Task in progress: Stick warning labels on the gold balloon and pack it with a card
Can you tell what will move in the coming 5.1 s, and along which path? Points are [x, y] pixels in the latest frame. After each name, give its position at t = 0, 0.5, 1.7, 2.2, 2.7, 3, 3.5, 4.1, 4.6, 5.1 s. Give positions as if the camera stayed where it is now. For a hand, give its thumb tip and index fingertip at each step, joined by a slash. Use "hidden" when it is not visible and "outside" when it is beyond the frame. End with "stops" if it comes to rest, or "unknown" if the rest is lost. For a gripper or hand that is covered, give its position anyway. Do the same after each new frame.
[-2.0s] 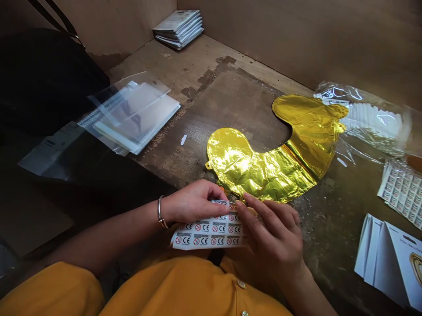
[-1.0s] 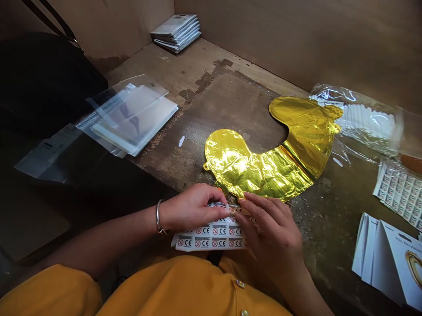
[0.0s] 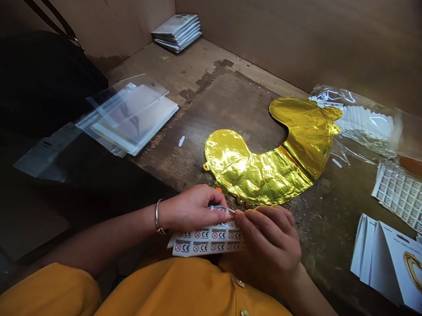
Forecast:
sheet of CE warning labels: [210, 237] [208, 238] [209, 233] [220, 220] [218, 222] stops
left hand: [231, 218]/[224, 221] [232, 218]/[223, 219] [235, 214]/[223, 214] [218, 203]/[214, 205] [213, 204]/[214, 206] [214, 205]/[215, 207] [214, 204]/[215, 206] [212, 205]/[214, 208] [214, 207]/[218, 207] [206, 211]/[204, 213]
right hand: [244, 225]/[237, 216] [244, 226]/[238, 216] [244, 221]/[237, 216] [264, 198]/[264, 200] [235, 182]/[235, 185] [230, 181]/[231, 185] [228, 180]/[229, 185] [227, 181]/[228, 187] [246, 177]/[241, 175] [231, 192]/[222, 186]

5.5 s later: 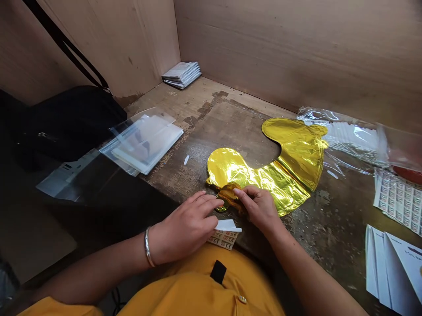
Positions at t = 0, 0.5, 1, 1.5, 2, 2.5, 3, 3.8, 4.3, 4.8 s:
sheet of CE warning labels: [224, 235] [229, 237] [229, 238] [227, 236] [226, 234] [225, 233] [231, 237] [215, 242] stops
gold C-shaped foil balloon: [284, 177] [285, 177] [284, 177] [285, 176] [273, 179] [303, 153] [299, 148] stops
left hand: [213, 224]/[211, 228] [224, 226]/[222, 224] [227, 225]/[222, 223] [225, 220]/[222, 219] [224, 220]/[223, 221] [224, 219]/[223, 220] [228, 227]/[225, 223] [227, 225]/[225, 226] [228, 222]/[223, 225] [228, 221]/[223, 226]
right hand: [234, 189]/[241, 203] [238, 185]/[240, 193] [237, 199]/[231, 191] [243, 185]/[237, 188] [271, 179]/[267, 181] [336, 142]/[331, 141] [249, 223]/[249, 225] [237, 222]/[232, 221] [234, 235]/[231, 226] [235, 221]/[233, 216]

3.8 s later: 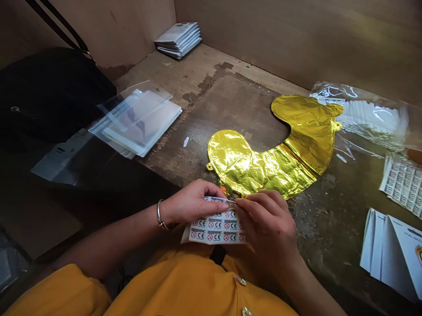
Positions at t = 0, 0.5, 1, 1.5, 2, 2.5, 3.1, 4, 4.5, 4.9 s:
sheet of CE warning labels: [218, 225] [217, 224] [217, 223] [225, 215] [229, 218] [232, 221] [226, 217] stops
left hand: [230, 208]/[228, 209] [231, 205]/[226, 208] [231, 205]/[226, 210] [222, 204]/[217, 202] [228, 206]/[221, 203] [233, 205]/[228, 206] [232, 203]/[224, 206] [218, 199]/[224, 201] [218, 199]/[224, 200] [219, 198]/[225, 198]
right hand: [241, 206]/[236, 204] [237, 218]/[235, 210] [239, 205]/[237, 200] [244, 206]/[244, 209] [247, 207]/[246, 212] [250, 205]/[248, 198] [246, 217]/[239, 211] [235, 181]/[235, 184] [234, 180]/[234, 183] [230, 180]/[235, 181]

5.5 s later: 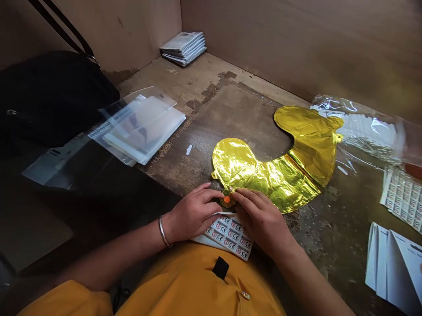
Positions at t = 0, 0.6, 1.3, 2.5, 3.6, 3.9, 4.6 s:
sheet of CE warning labels: [228, 235] [231, 234] [240, 236] [248, 226] [229, 229] [227, 231] [237, 235]
gold C-shaped foil balloon: [291, 174] [293, 175] [294, 174] [315, 141] stops
left hand: [220, 213]/[222, 212] [221, 216]/[222, 214] [233, 218]/[229, 215] [232, 209]/[235, 210] [241, 215]/[234, 218] [243, 212]/[237, 218] [225, 216]/[228, 214]
right hand: [240, 205]/[232, 196] [241, 187]/[250, 199] [245, 180]/[249, 191] [320, 154]/[311, 150] [246, 212]/[244, 211] [244, 216]/[241, 213] [240, 191]/[240, 194]

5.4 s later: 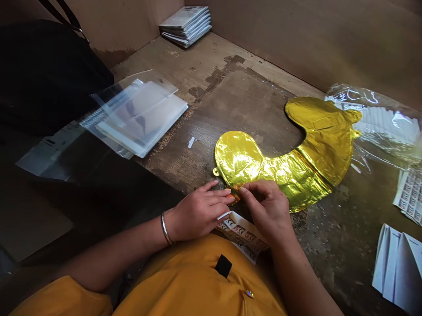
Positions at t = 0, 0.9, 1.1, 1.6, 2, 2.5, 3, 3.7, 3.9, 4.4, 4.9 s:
sheet of CE warning labels: [240, 235] [239, 236] [241, 237] [242, 240] [248, 239] [257, 241] [255, 239] [254, 236] [255, 240] [253, 232] [248, 239]
gold C-shaped foil balloon: [301, 169] [301, 169] [301, 169] [301, 169] [319, 174] [317, 176] [321, 171] [324, 138] [334, 138] stops
left hand: [228, 215]/[234, 212] [227, 215]/[236, 209] [226, 216]/[233, 211] [224, 220]/[224, 219] [224, 222]/[227, 223] [232, 222]/[230, 219] [241, 217]/[232, 213] [239, 215]/[238, 214] [238, 214]/[235, 214] [251, 222]/[237, 223] [246, 223]/[240, 224]
right hand: [243, 188]/[242, 192] [236, 183]/[249, 182] [252, 176]/[251, 179] [246, 202]/[236, 191] [250, 192]/[249, 197] [250, 185]/[250, 191] [260, 188]/[261, 185] [356, 126]/[351, 133] [397, 118]/[381, 128] [268, 224]/[268, 209] [261, 218]/[258, 207]

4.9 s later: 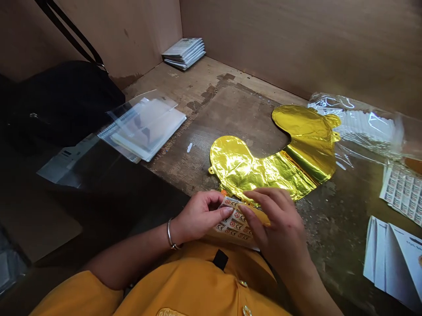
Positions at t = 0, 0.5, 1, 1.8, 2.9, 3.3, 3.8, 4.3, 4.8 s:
sheet of CE warning labels: [237, 224] [233, 223] [230, 222] [234, 222] [226, 220] [224, 220] [224, 222] [228, 223] [228, 225]
left hand: [235, 211]/[231, 213] [231, 210]/[231, 215] [233, 211]/[230, 217] [230, 208]/[230, 208] [233, 206]/[231, 211] [225, 198]/[221, 215] [229, 195]/[224, 210] [230, 197]/[222, 211] [240, 214]/[234, 211]
right hand: [247, 206]/[244, 197] [238, 204]/[236, 204] [237, 211]/[233, 207] [245, 199]/[244, 196] [235, 208]/[231, 203] [237, 209]/[232, 204] [237, 209]/[232, 208] [240, 220]/[234, 215] [238, 208]/[236, 208]

